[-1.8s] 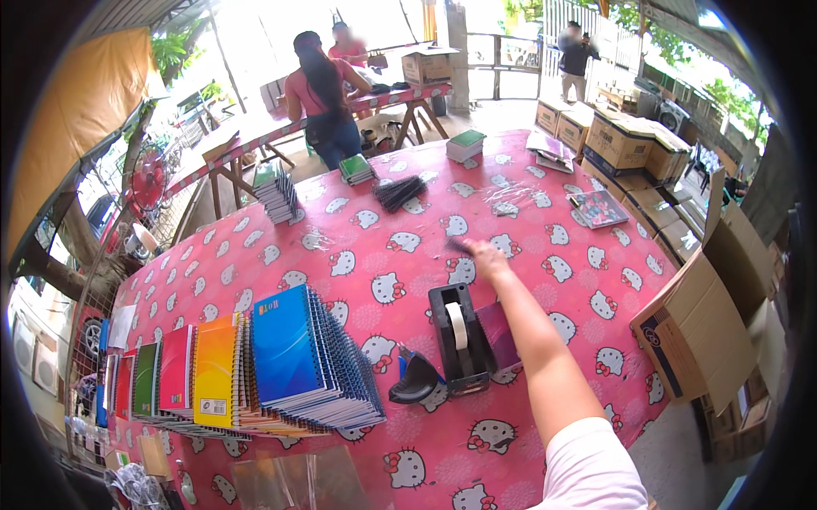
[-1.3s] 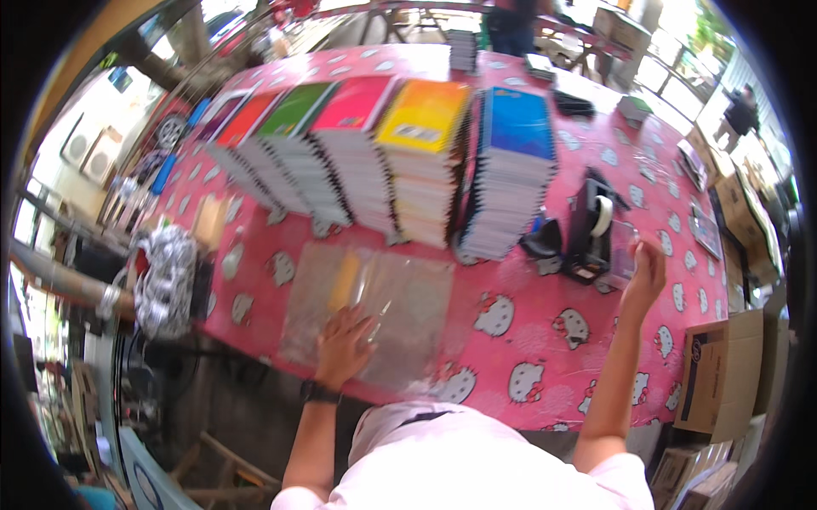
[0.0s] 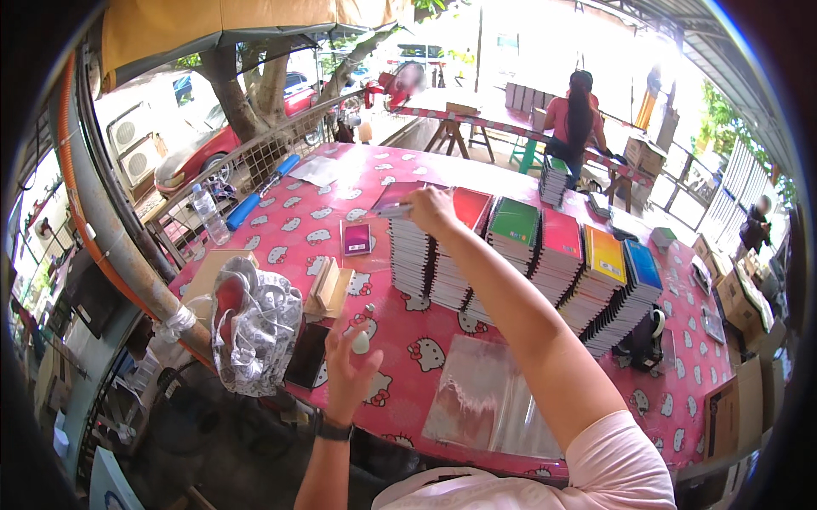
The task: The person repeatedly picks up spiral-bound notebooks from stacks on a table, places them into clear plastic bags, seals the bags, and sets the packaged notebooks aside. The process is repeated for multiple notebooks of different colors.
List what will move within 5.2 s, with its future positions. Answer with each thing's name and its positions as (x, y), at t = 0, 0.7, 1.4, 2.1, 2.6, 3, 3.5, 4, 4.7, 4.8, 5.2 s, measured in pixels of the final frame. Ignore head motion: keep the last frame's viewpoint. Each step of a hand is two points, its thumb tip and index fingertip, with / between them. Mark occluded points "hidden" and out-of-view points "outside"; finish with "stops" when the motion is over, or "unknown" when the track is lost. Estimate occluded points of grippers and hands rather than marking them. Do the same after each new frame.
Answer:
purple spiral notebook: (397, 200) (461, 371) (494, 422) (485, 436) hidden hidden hidden hidden hidden hidden hidden
red spiral notebooks: (467, 208) (468, 207) (490, 387) (478, 404) (478, 402) (493, 414) (474, 370) (470, 370) (477, 368) (472, 370) hidden
green spiral notebook: (514, 221) (514, 221) (514, 221) (506, 217) (515, 208) (481, 394) (470, 406) (468, 406) (478, 406) (473, 406) hidden
pink spiral notebook: hidden hidden hidden hidden hidden hidden hidden hidden (589, 202) (597, 199) (478, 387)
pink spiral notebook: (562, 235) (562, 235) (562, 235) (562, 235) (562, 235) (562, 235) (562, 235) (556, 233) (590, 213) (595, 212) (481, 407)
left hand: (379, 354)/(365, 325) (460, 370)/(453, 354) (474, 384)/(481, 384) (472, 395)/(467, 392) (473, 390)/(464, 387) (459, 371)/(468, 378) (471, 391)/(461, 389) (468, 393)/(461, 391) (474, 391)/(467, 391) (471, 391)/(462, 392) (478, 394)/(471, 389)
right hand: (410, 209)/(405, 199) (464, 230)/(473, 215) (503, 356)/(497, 361) (515, 235)/(514, 231) (526, 222)/(529, 213) (499, 369)/(499, 369) (541, 266)/(555, 240) (557, 257)/(561, 245) (604, 222)/(606, 217) (614, 226)/(613, 226) (490, 376)/(493, 371)

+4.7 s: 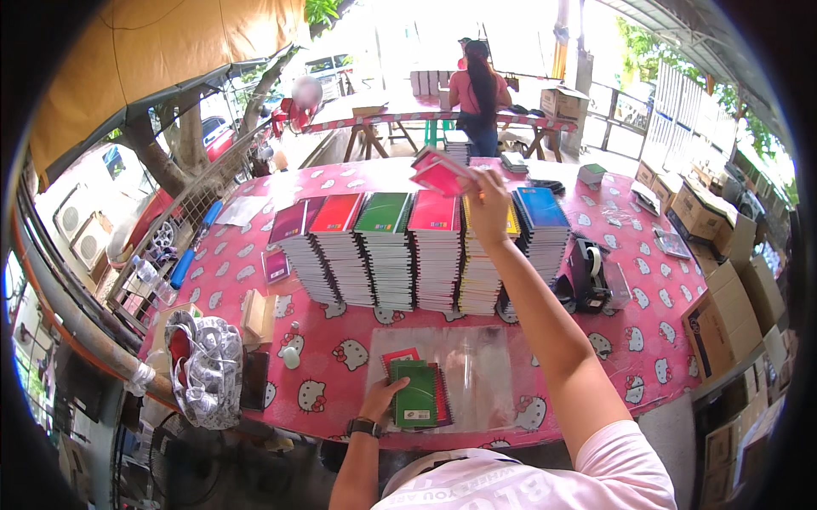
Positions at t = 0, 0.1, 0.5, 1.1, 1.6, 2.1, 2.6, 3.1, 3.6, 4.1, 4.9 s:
green spiral notebook: (415, 395) (409, 397) hidden hidden hidden hidden hidden hidden hidden (433, 400) (407, 388)
green spiral notebook: (414, 393) (408, 394) hidden hidden hidden hidden hidden (434, 399) (432, 393) (426, 384) (440, 289)
pink spiral notebook: (439, 166) (439, 160) (407, 375) (404, 370) (400, 370) (402, 370) (403, 371) (411, 383) (409, 385) (407, 394) (432, 393)
pink spiral notebook: (446, 176) (443, 174) (414, 393) (413, 393) (416, 401) (415, 396) (417, 393) (431, 211) stops
yellow spiral notebooks: (487, 210) (487, 210) (487, 210) (479, 207) (433, 361) (494, 172) (478, 207) stops
left hand: (405, 380)/(404, 381) (401, 380)/(400, 383) (405, 382)/(403, 378) (405, 383)/(402, 378) (405, 384)/(403, 381) (407, 382)/(404, 378) (394, 377)/(404, 377) (400, 377)/(409, 378) (398, 378)/(405, 376) (396, 382)/(403, 381) (446, 408)/(453, 391)
right hand: (462, 180)/(464, 174) (467, 180)/(468, 180) (412, 362)/(418, 356) (495, 230)/(494, 217) (445, 332)/(446, 339) (504, 204)/(503, 187) (423, 379)/(430, 358) (430, 191)/(439, 166) (406, 267)/(405, 246) (423, 375)/(427, 356) (447, 240)/(442, 239)

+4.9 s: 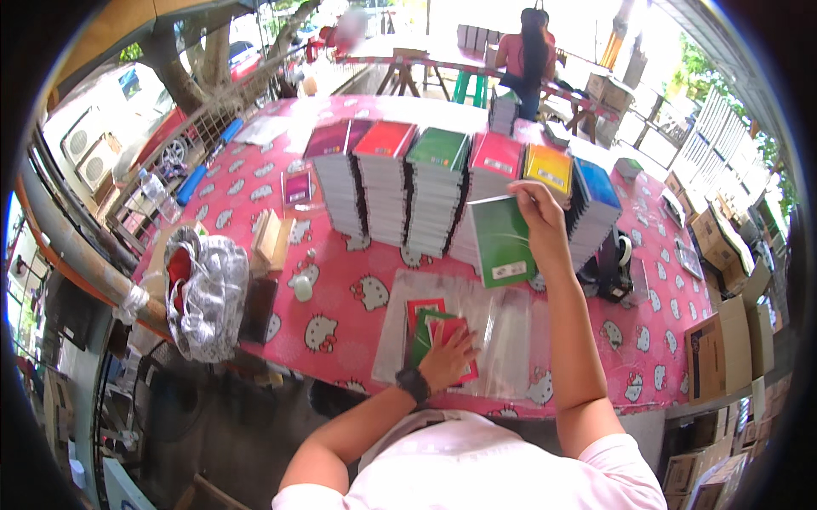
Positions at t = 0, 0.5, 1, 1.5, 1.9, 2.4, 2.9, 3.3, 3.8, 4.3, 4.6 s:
green spiral notebook: (503, 240) (436, 149) stops
pink spiral notebook: (453, 348) (450, 352) (450, 352) (458, 354) (461, 358) (458, 358) (462, 388) stops
yellow spiral notebooks: (548, 167) (548, 167) (546, 166) (541, 167) (551, 148) (506, 277) (457, 349) stops
blue spiral notebooks: (596, 184) (596, 184) (596, 184) (596, 184) (596, 184) (596, 184) (596, 184) (592, 181) (591, 226) (509, 301) (499, 315)
left hand: (464, 366)/(474, 349) (396, 352)/(396, 331) (398, 352)/(394, 335) (441, 349)/(399, 324) (447, 351)/(412, 331) (436, 342)/(411, 329) (447, 347)/(421, 325) stops
right hand: (520, 191)/(513, 188) (437, 140)/(454, 123) (538, 200)/(547, 178) (524, 178)/(531, 164) (559, 148)/(560, 131) (536, 271)/(527, 253) (630, 187)/(642, 188) (573, 203)/(591, 187) (633, 218)/(626, 206) (538, 287)/(535, 276) (534, 288)/(525, 287)

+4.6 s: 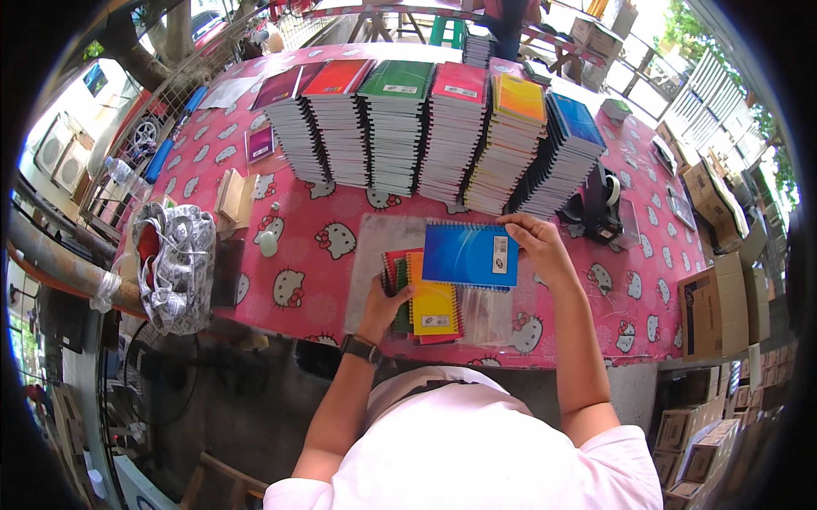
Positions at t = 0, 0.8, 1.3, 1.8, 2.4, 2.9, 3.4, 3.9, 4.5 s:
green spiral notebook: (402, 283) (403, 281) (411, 261) hidden hidden hidden hidden hidden hidden
yellow spiral notebooks: (433, 298) (435, 299) (433, 257) (412, 283) hidden hidden hidden hidden hidden
blue spiral notebooks: (471, 255) (457, 258) (440, 304) (414, 307) (472, 300) (468, 299) (469, 276) (475, 282) (483, 271)
left hand: (416, 288)/(388, 274) (411, 285)/(392, 277) (436, 298)/(406, 271) (411, 314)/(391, 269) (469, 315)/(460, 253) (471, 314)/(460, 268) (475, 259)/(463, 264) (459, 279)/(442, 275) (488, 274)/(454, 256)
right hand: (508, 224)/(498, 223) (500, 267)/(486, 258) (444, 314)/(461, 288) (469, 312)/(481, 272) (474, 318)/(491, 266) (470, 314)/(485, 271) (522, 268)/(524, 261) (524, 284)/(527, 276) (484, 326)/(478, 300)

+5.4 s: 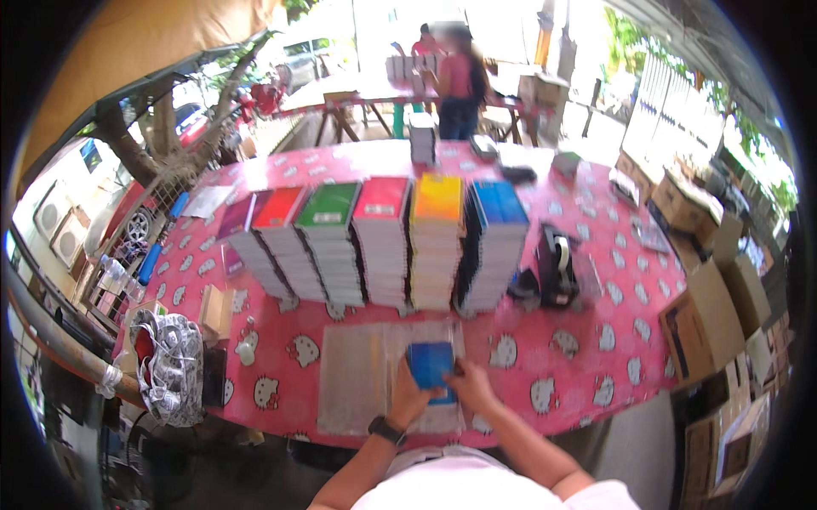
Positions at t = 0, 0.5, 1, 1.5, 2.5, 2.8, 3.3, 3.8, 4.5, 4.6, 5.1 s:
clear plastic wrapper: (403, 376) (403, 376) (403, 376) (420, 374) (408, 376) (410, 374) (415, 371) (413, 371) (421, 374) stops
left hand: (442, 390)/(411, 352) (427, 407)/(401, 363) (401, 375)/(389, 354) (407, 356)/(403, 345) (380, 367)/(373, 352) (382, 380)/(376, 367) (360, 372)/(349, 356) (403, 357)/(404, 340) (410, 381)/(410, 349) (416, 382)/(412, 345) (426, 385)/(430, 352)
right hand: (444, 377)/(451, 363) (439, 371)/(447, 352) (441, 371)/(451, 350) (435, 374)/(453, 344) (437, 381)/(443, 349) (426, 379)/(428, 360) (427, 358)/(434, 361) (425, 362)/(430, 365) (431, 392)/(427, 358) (432, 395)/(438, 348) (420, 394)/(432, 340)

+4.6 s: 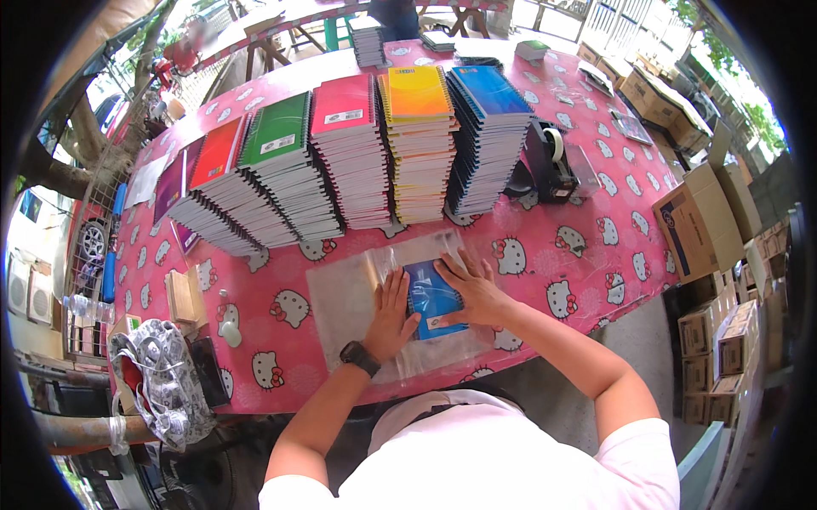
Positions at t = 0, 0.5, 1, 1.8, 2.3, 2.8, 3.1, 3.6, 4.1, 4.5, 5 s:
clear plastic wrapper: (428, 305) (426, 306) (425, 305) (424, 303) (431, 299) (450, 302) (446, 302) (447, 307) (445, 307) (446, 310) (440, 295)
left hand: (422, 314)/(407, 273) (433, 314)/(428, 275) unknown
right hand: (442, 323)/(435, 269) (428, 325)/(426, 261) (557, 219)/(552, 217) (492, 237)/(494, 248) (460, 291)/(469, 276) (460, 314)/(463, 260) (483, 308)/(480, 264) (490, 321)/(456, 303) (489, 322)/(452, 306) (487, 326)/(446, 307) (561, 170)/(567, 172)

